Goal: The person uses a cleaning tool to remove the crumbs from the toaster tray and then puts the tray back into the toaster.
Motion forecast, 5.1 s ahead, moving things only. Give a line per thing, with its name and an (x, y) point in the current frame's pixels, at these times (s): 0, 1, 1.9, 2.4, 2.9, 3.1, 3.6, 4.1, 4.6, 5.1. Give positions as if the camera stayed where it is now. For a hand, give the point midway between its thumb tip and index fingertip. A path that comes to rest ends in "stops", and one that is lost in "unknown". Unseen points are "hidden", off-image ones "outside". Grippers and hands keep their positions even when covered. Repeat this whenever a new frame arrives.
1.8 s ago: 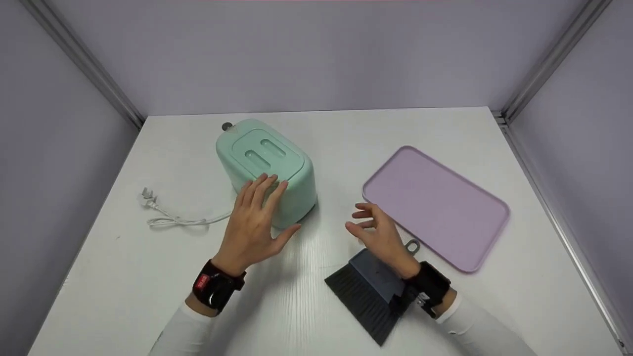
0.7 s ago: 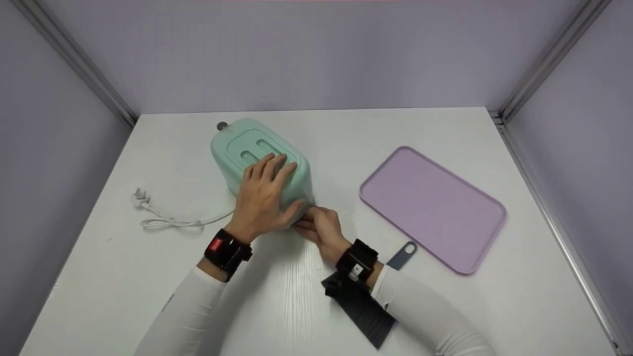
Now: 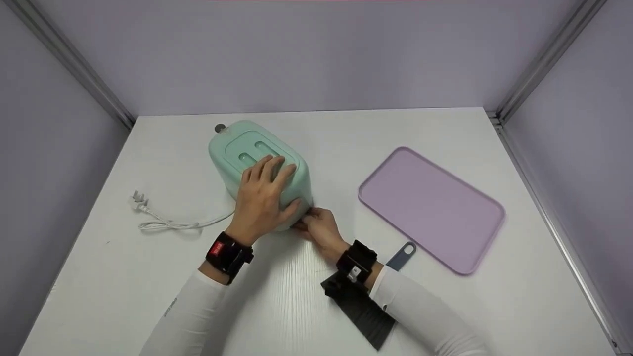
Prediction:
metal toaster crumb tray: hidden (304, 220) (305, 222) (306, 222) (310, 225) (312, 227) (316, 229) (320, 232) (326, 237) (329, 239)
right hand: (298, 214) (304, 216) (300, 214) (309, 221) (317, 226) (320, 228) (326, 232) (333, 237) (344, 246) (351, 251)

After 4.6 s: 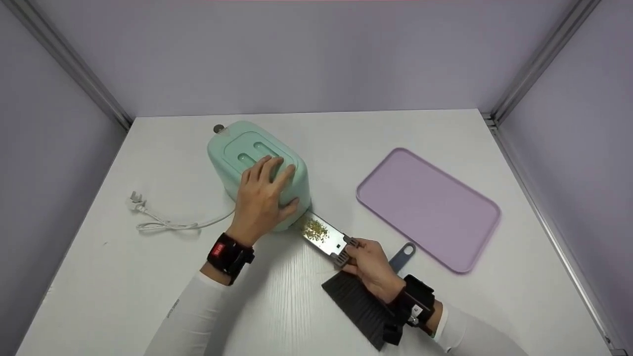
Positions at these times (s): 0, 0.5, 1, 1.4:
right hand: (343, 245) (349, 250) (352, 251) (360, 254)

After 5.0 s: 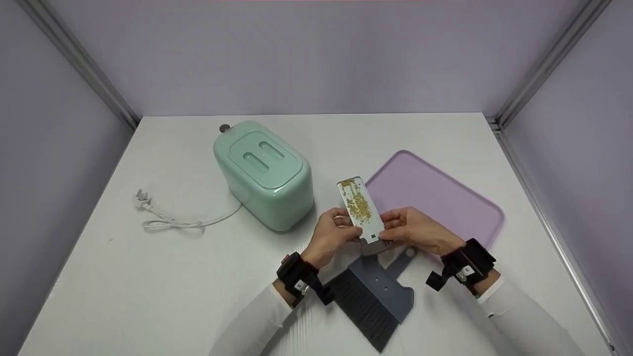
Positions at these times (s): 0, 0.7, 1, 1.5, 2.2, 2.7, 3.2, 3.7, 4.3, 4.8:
metal toaster crumb tray: (362, 213) (367, 211) (368, 209) (363, 206) (363, 206) (359, 202) (359, 201) (356, 200) (363, 199) (372, 211)
blue hand brush with black bristles: (376, 294) (376, 294) (376, 294) (376, 294) (375, 293) (379, 280) (384, 273) (418, 235) (425, 190) (402, 179)
left hand: (356, 223) (358, 230) (354, 230) (347, 224) (346, 224) (342, 220) (342, 220) (340, 217) (349, 214) (364, 208)
right hand: (376, 229) (369, 233) (373, 228) (389, 249) (392, 274) (397, 264) (400, 259) (442, 230) (449, 194) (428, 181)

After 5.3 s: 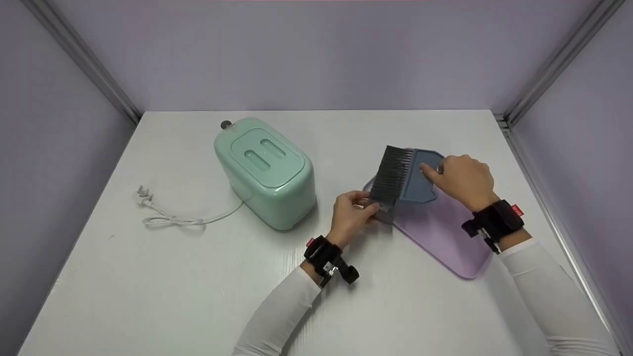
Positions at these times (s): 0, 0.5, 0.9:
metal toaster crumb tray: (382, 206) (382, 191) (386, 191)
blue hand brush with black bristles: (408, 176) (418, 177) (428, 168)
right hand: (435, 177) (443, 178) (455, 171)

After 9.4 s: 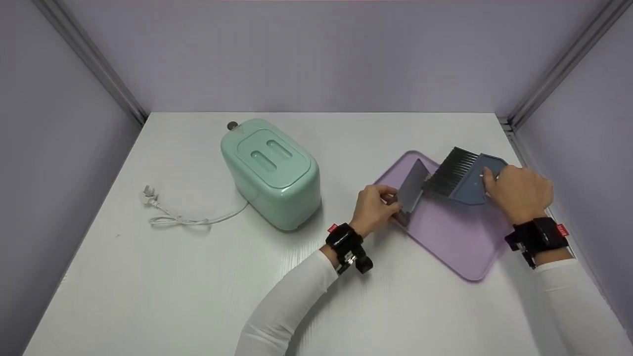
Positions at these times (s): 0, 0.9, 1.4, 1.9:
blue hand brush with black bristles: (467, 177) (456, 185) (460, 180) (464, 172)

